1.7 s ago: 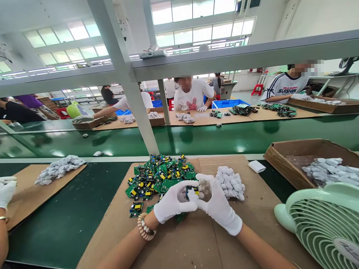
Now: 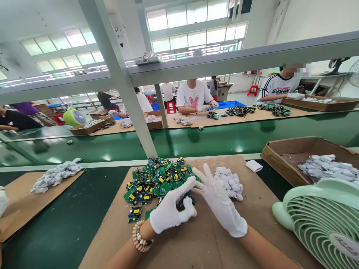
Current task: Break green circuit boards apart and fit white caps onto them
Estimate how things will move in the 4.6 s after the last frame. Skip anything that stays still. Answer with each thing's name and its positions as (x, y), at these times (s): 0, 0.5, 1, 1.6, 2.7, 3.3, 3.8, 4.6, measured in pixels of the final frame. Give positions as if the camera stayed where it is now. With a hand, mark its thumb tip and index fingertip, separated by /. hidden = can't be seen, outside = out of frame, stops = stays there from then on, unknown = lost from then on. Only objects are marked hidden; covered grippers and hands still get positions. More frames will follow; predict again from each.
green circuit board: (185, 202) (191, 213) (188, 205) (188, 198) (189, 199) (187, 200) (190, 204) (194, 206)
white plastic cap: (188, 203) (195, 216) (191, 208) (188, 195) (197, 196) (196, 197) (198, 200) (201, 206)
left hand: (193, 210)/(196, 178) (196, 224)/(207, 190) (192, 215)/(200, 182) (191, 198)/(189, 171) (197, 203)/(198, 184) (198, 206)/(198, 186) (199, 210)/(200, 187) (202, 208)/(210, 192)
right hand: (219, 177)/(199, 163) (205, 194)/(186, 179) unknown

